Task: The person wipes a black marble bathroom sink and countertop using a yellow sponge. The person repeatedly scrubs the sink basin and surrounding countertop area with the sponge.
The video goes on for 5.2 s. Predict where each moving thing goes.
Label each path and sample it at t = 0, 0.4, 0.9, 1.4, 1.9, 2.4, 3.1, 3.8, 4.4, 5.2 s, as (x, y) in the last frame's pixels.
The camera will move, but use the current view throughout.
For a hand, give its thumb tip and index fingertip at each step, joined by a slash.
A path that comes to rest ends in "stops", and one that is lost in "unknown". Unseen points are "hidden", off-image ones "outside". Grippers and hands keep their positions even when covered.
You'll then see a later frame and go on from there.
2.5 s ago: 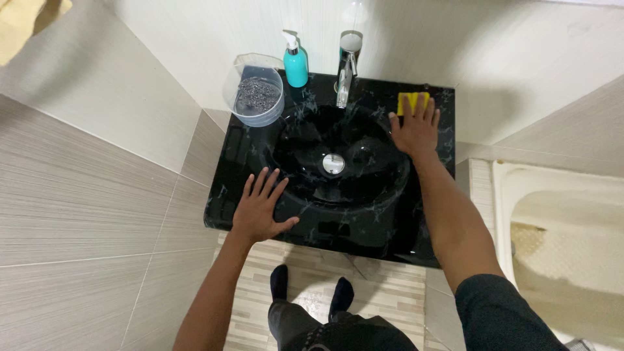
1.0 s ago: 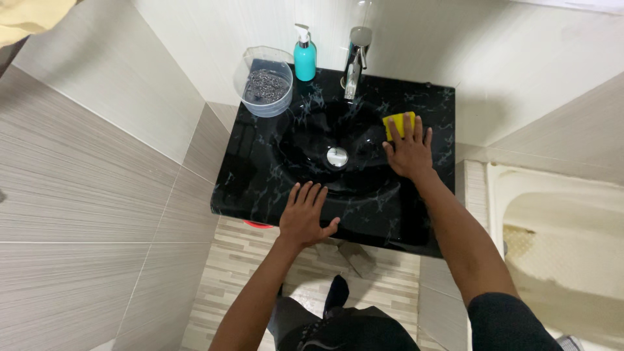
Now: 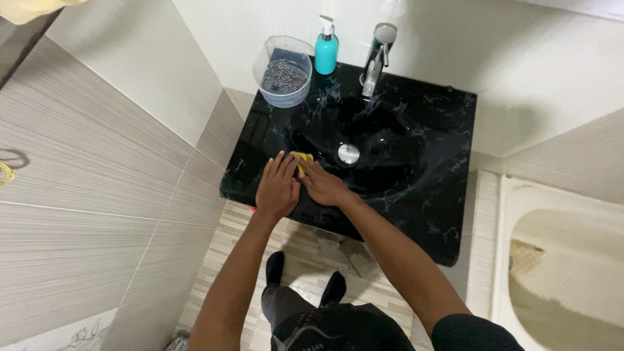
yellow sponge: (303, 163) (404, 181) (397, 116) (307, 132) (368, 187) (418, 169) (347, 218) (409, 210) (340, 211) (309, 194)
left hand: (295, 180)/(295, 158) (323, 205)/(315, 172) (327, 207)/(318, 174) (317, 199)/(314, 173) (320, 201)/(314, 173) (323, 202)/(316, 176) (318, 198)/(316, 179) (320, 207)/(314, 181) (287, 199)/(287, 176) (269, 188)/(271, 168)
right hand: (300, 176)/(298, 155) (394, 196)/(392, 179) (385, 140)/(386, 116) (296, 146)/(298, 121) (364, 199)/(362, 185) (397, 186)/(406, 169) (335, 240)/(338, 217) (381, 222)/(404, 201) (333, 227)/(336, 213) (296, 206)/(303, 181)

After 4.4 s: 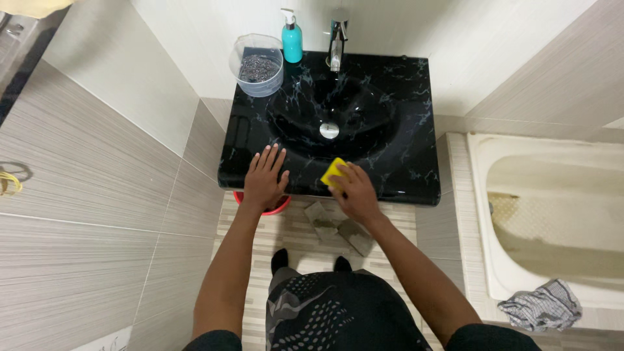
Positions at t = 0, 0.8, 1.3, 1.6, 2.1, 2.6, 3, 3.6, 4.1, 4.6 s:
yellow sponge: (335, 174) (306, 162) (295, 161) (372, 161) (312, 164) (269, 151) (322, 165) (252, 137) (317, 155) (273, 150)
left hand: (286, 171)/(283, 149) (268, 165)/(266, 146) (261, 162)/(259, 144) (262, 161)/(259, 144) (256, 159)/(254, 147) (268, 158)/(261, 134) (328, 183)/(329, 160) (270, 151)/(258, 125) (330, 165)/(324, 149) (287, 162)/(276, 140)
right hand: (332, 189)/(333, 176) (296, 175)/(298, 152) (286, 172)/(294, 147) (359, 168)/(373, 147) (302, 172)/(311, 149) (272, 167)/(278, 135) (342, 169)/(345, 153) (347, 165)/(350, 151) (350, 165)/(352, 150) (358, 160)/(362, 147)

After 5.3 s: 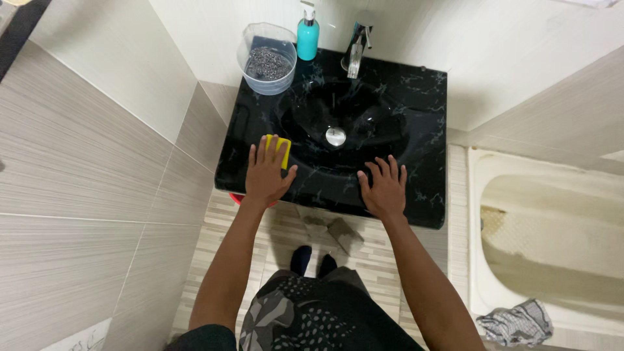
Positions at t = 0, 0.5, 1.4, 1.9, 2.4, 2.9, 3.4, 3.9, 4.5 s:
yellow sponge: (278, 152) (325, 171) (284, 143) (334, 180) (256, 143) (271, 119) (331, 173) (289, 122) (308, 94)
left hand: (294, 167)/(285, 141) (337, 176)/(330, 167) (300, 161)/(291, 136) (344, 199)/(338, 169) (276, 167)/(262, 136) (291, 141)/(277, 111) (344, 192)/(337, 167) (299, 146)/(295, 122) (311, 130)/(314, 94)
right hand: (360, 173)/(368, 162) (363, 172)/(368, 163) (363, 172)/(367, 163) (366, 171)/(369, 163) (367, 170)/(370, 162) (368, 170)/(371, 162) (373, 169)/(376, 162) stops

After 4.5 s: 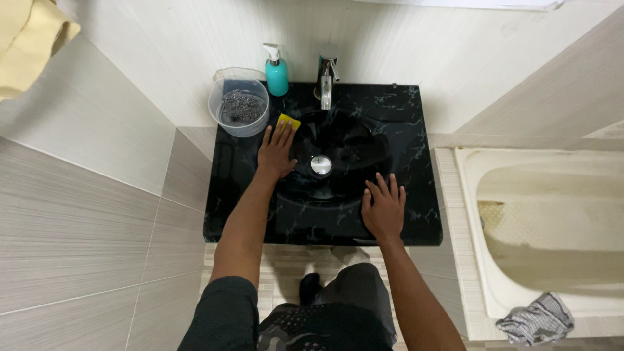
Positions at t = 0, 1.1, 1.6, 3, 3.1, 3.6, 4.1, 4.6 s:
yellow sponge: (287, 128) (307, 111) (343, 108) (270, 182) (263, 179) (251, 213) (317, 212) (315, 217)
left hand: (296, 162)/(293, 127) (324, 143)/(316, 109) (365, 130)/(351, 103) (289, 204)/(278, 180) (283, 199)/(269, 173) (274, 230)/(258, 205) (340, 227)/(325, 203) (331, 236)/(321, 210)
right hand: (367, 191)/(368, 181) (368, 185)/(369, 178) (378, 180)/(382, 167) (384, 181)/(393, 168) (383, 181)/(392, 169) (369, 185)/(381, 171) (366, 201)/(372, 186) (360, 199)/(374, 182)

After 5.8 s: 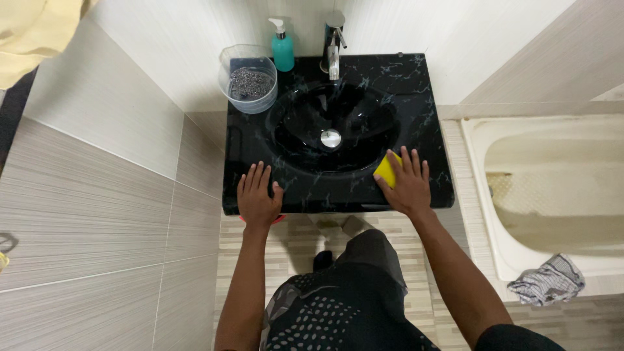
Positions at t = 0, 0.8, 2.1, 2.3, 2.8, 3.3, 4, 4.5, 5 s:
yellow sponge: (389, 169) (311, 182) (361, 169) (379, 179) (425, 135) (393, 147) (404, 116) (364, 84) (424, 103)
left hand: (273, 182)/(267, 167) (269, 181)/(264, 168) (275, 176)/(256, 157) (278, 177)/(260, 156) (283, 176)/(265, 153) (286, 169)/(264, 143) (333, 175)/(322, 162) (336, 170)/(326, 162) (335, 182)/(324, 162)
right hand: (377, 177)/(390, 151) (302, 191)/(305, 167) (356, 174)/(359, 156) (373, 188)/(377, 165) (413, 137)/(432, 121) (384, 155)/(392, 132) (395, 124)/(408, 103) (357, 96)/(361, 72) (411, 104)/(432, 90)

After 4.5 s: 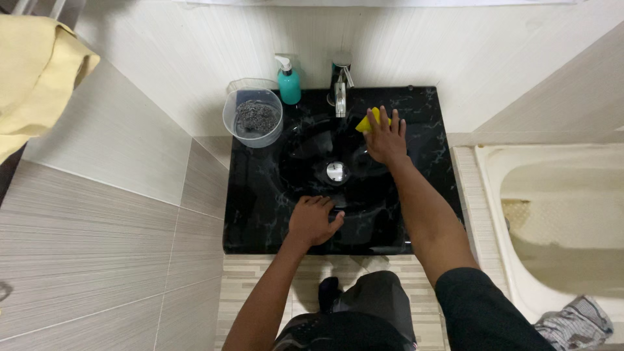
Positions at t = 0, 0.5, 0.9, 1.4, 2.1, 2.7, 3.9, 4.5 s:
yellow sponge: (372, 122) (434, 144) (390, 109) (392, 99) (403, 158) (345, 222) (308, 199) (333, 237)
left hand: (341, 214)/(330, 203) (339, 227)/(328, 204) (348, 228)/(333, 204) (348, 226)/(334, 203) (349, 221)/(335, 200) (340, 219)/(339, 194) (315, 199)/(310, 197) (335, 252)/(340, 227)
right hand: (365, 133)/(370, 110) (421, 145)/(443, 131) (380, 115)/(394, 96) (386, 105)/(396, 86) (394, 169)/(401, 144) (349, 226)/(352, 201) (394, 204)/(409, 181) (394, 204)/(407, 181)

